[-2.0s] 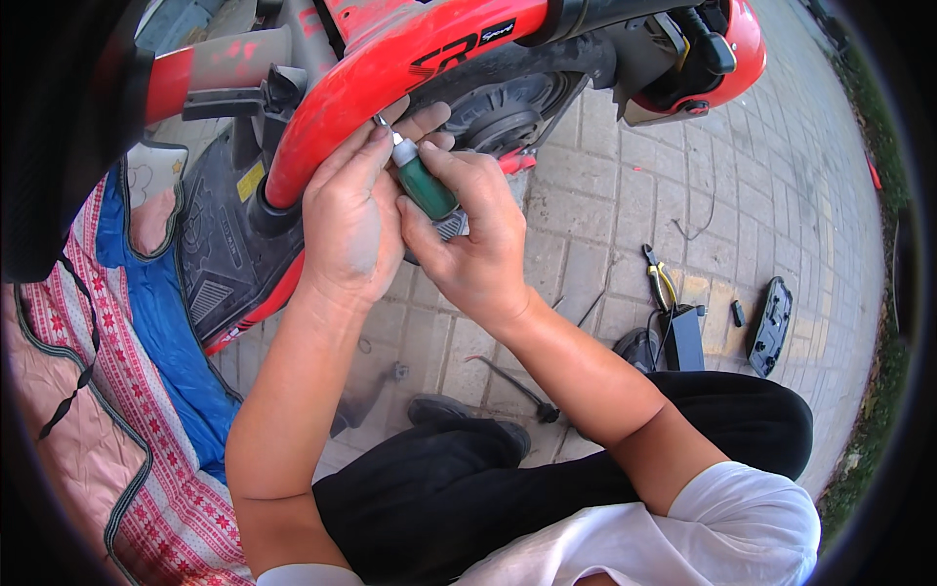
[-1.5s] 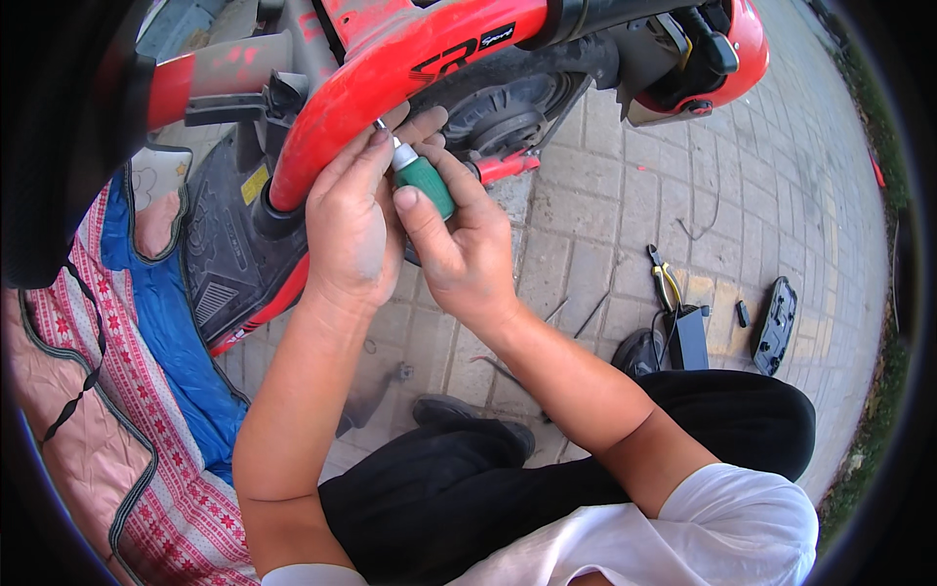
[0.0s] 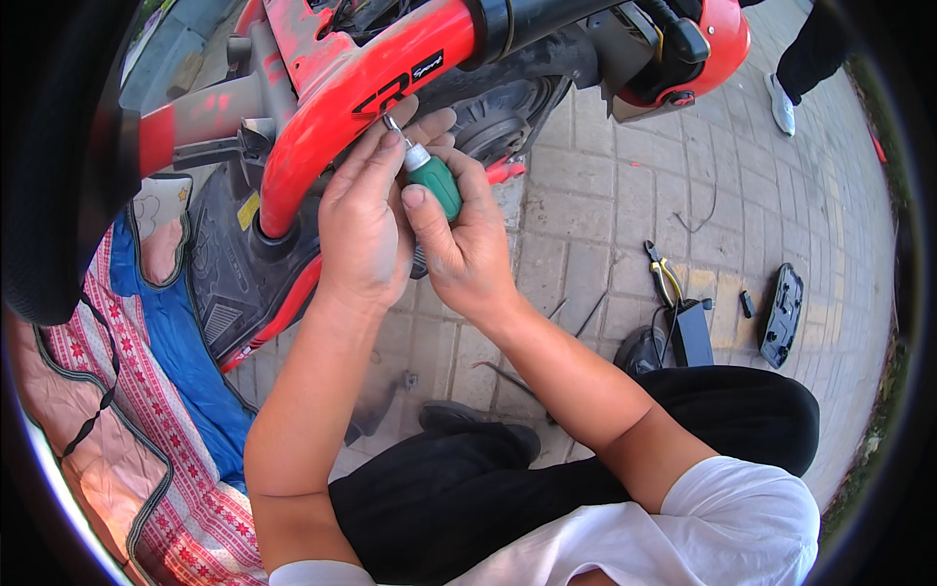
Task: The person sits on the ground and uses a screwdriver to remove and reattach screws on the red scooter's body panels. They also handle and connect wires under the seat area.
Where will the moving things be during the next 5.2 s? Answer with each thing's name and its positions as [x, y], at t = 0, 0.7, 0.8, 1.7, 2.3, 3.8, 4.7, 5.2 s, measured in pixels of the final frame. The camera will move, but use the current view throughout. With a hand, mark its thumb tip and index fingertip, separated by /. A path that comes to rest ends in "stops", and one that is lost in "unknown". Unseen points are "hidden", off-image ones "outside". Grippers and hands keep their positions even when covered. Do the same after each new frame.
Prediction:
green stubby screwdriver: [430, 179] [425, 177] [425, 175] [431, 174] [539, 314] stops
black U-shaped plastic cover: hidden hidden hidden [356, 410] [388, 367] [448, 353] [344, 166] [300, 49]
left hand: [388, 131]/[415, 102] [376, 137]/[406, 109] [363, 160]/[395, 137] [339, 426]/[343, 431] [374, 394]/[372, 393] [428, 344]/[418, 329] [242, 270]/[237, 234] [188, 129]/[188, 124]
right hand: [406, 197]/[428, 155] [395, 194]/[424, 138] [400, 183]/[420, 136] [473, 150]/[398, 162] [502, 306]/[503, 286] [498, 383]/[492, 376] outside outside

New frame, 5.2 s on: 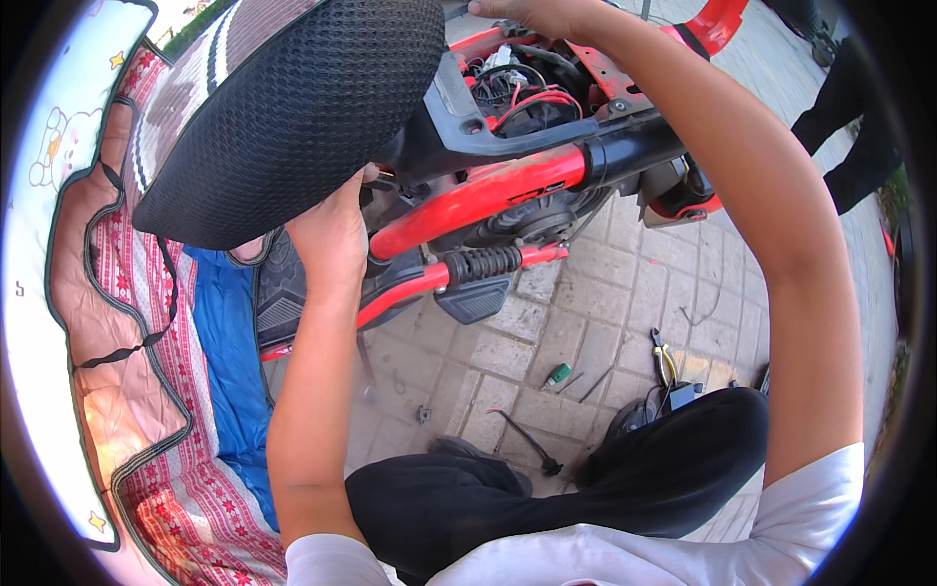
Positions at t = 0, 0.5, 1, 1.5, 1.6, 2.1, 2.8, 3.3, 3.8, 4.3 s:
black U-shaped plastic cover: [447, 125] [409, 149] [416, 169] [414, 172] [412, 173] [417, 176] [431, 171] [426, 175] [395, 164] [395, 164]
left hand: [358, 152]/[354, 147] [358, 187]/[334, 178] [333, 146]/[353, 124] [324, 148]/[334, 111] [326, 148]/[335, 111] [354, 147]/[350, 118] [353, 151]/[344, 121] [354, 161]/[346, 131] [323, 165]/[325, 145] [463, 433]/[458, 423]
right hand: [474, 11]/[478, 5] [414, 173]/[388, 84] [401, 173]/[357, 131] [398, 171]/[388, 128] [399, 172]/[391, 131] [408, 153]/[402, 125] [413, 116]/[387, 95] [397, 100]/[388, 86] unknown

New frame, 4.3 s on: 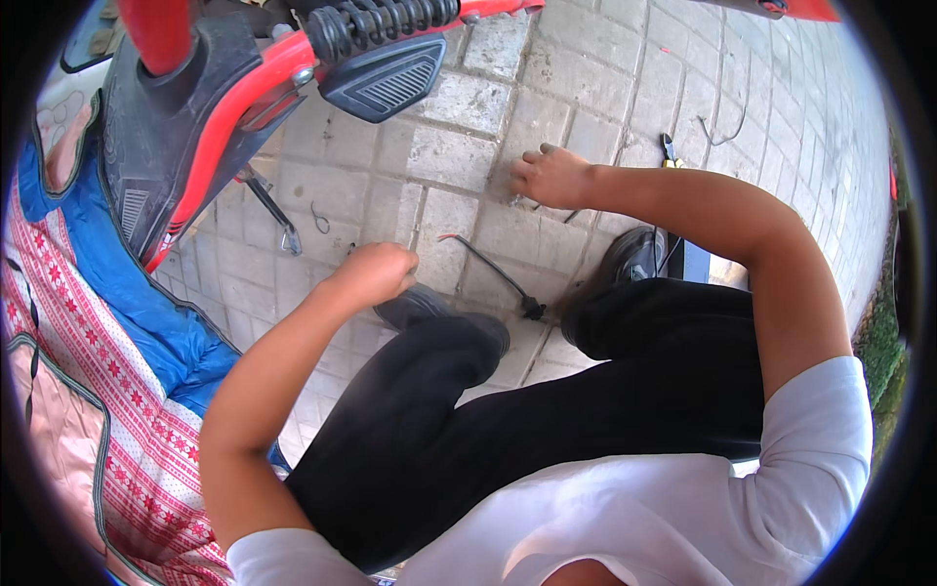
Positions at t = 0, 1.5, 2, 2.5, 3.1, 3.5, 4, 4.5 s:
green stubby screwdriver: hidden [516, 178] [525, 130] hidden hidden hidden hidden hidden
left hand: [409, 278]/[402, 263] [458, 288]/[457, 287] [503, 210]/[501, 214] unknown
right hand: [538, 193]/[525, 185] [518, 193]/[512, 171] [528, 151]/[517, 125] unknown

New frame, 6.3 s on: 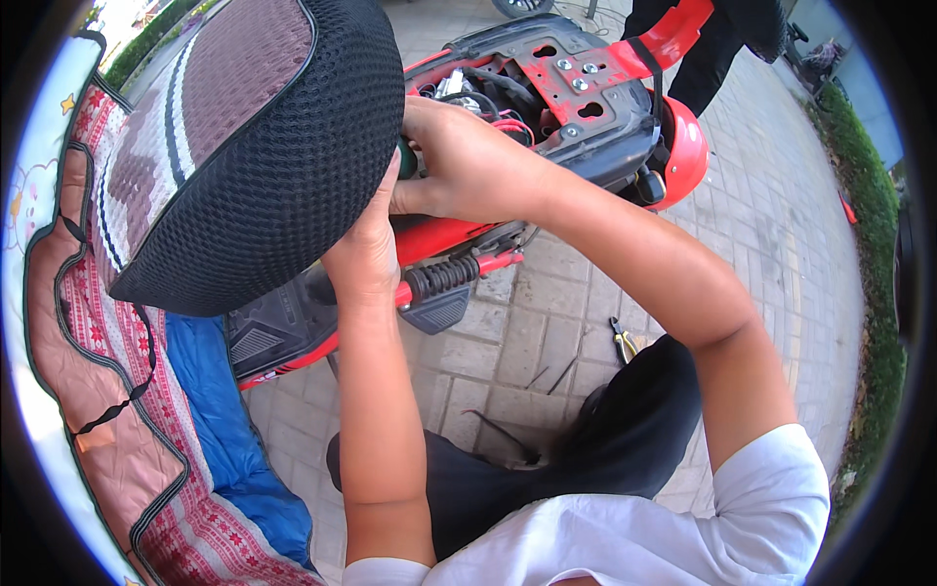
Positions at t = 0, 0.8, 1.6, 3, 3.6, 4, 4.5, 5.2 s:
left hand: [384, 157]/[362, 128] [386, 158]/[357, 130] [378, 154]/[359, 131] [365, 160]/[352, 134] [370, 167]/[356, 146] [390, 176]/[361, 154] [339, 186]/[340, 173] [360, 282]/[379, 277]
right hand: [381, 195]/[374, 149] [366, 180]/[380, 130] [378, 183]/[378, 131] [383, 196]/[387, 128] [391, 186]/[391, 114] [400, 194]/[377, 124] [390, 194]/[374, 137] [375, 207]/[365, 162]

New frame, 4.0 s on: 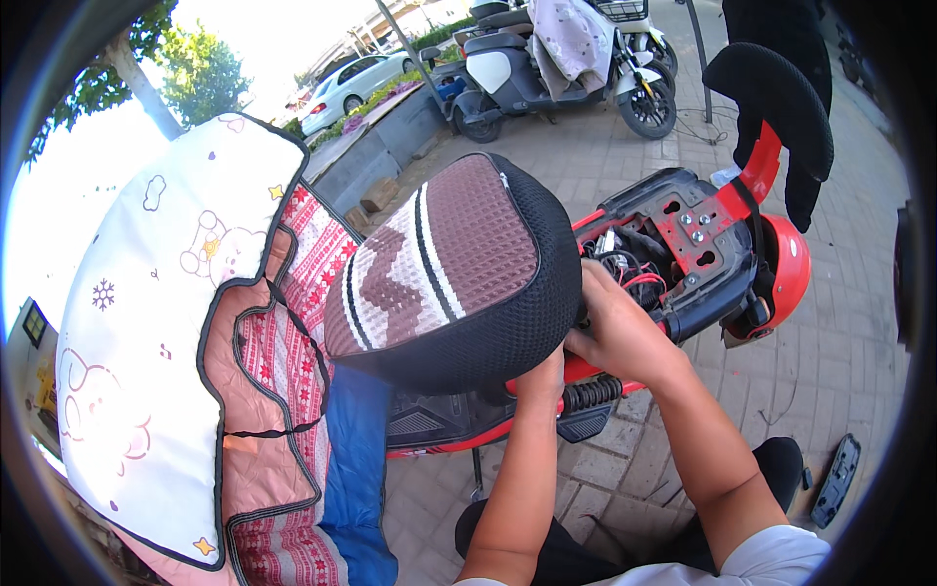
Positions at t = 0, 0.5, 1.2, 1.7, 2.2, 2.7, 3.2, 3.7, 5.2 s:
left hand: [564, 312]/[543, 292] [528, 316]/[528, 307] [534, 388]/[548, 386] [506, 342]/[507, 329] [504, 317]/[503, 306] [508, 317]/[505, 306] [506, 319]/[502, 309] [510, 318]/[512, 310] [508, 329]/[505, 319]
right hand: [574, 328]/[561, 278] [566, 328]/[558, 288] [554, 335]/[549, 303] [553, 338]/[547, 305] [554, 339]/[549, 315] [564, 335]/[548, 307] [566, 335]/[550, 310] [570, 334]/[551, 315] [558, 329]/[557, 296]

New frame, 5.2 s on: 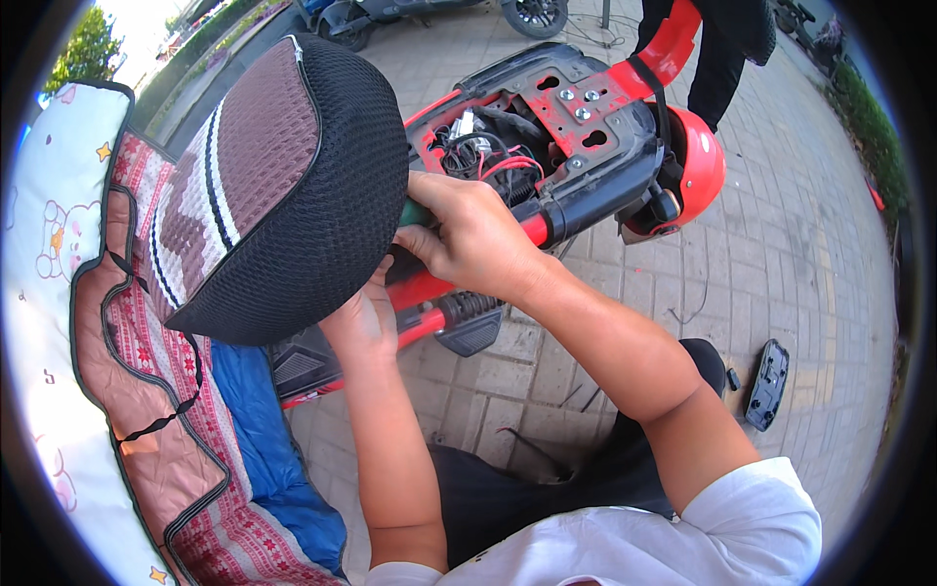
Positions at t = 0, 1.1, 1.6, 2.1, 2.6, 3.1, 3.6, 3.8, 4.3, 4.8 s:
green stubby screwdriver: [414, 212] [418, 86] [416, 101] [385, 97] [374, 113] [376, 112] [370, 115] stops
left hand: [348, 244]/[345, 233] [414, 143]/[394, 149] [418, 141]/[399, 145] [379, 163]/[388, 145] [371, 148]/[365, 128] [349, 134]/[347, 121] [342, 127]/[352, 116] [349, 129]/[356, 116] stops
right hand: [402, 236]/[395, 194] [400, 107]/[412, 67] [400, 123]/[399, 71] [378, 121]/[368, 78] [370, 141]/[347, 112] [363, 162]/[352, 131] [358, 155]/[360, 116] [361, 153]/[354, 114] [364, 147]/[351, 104] [366, 158]/[347, 114]

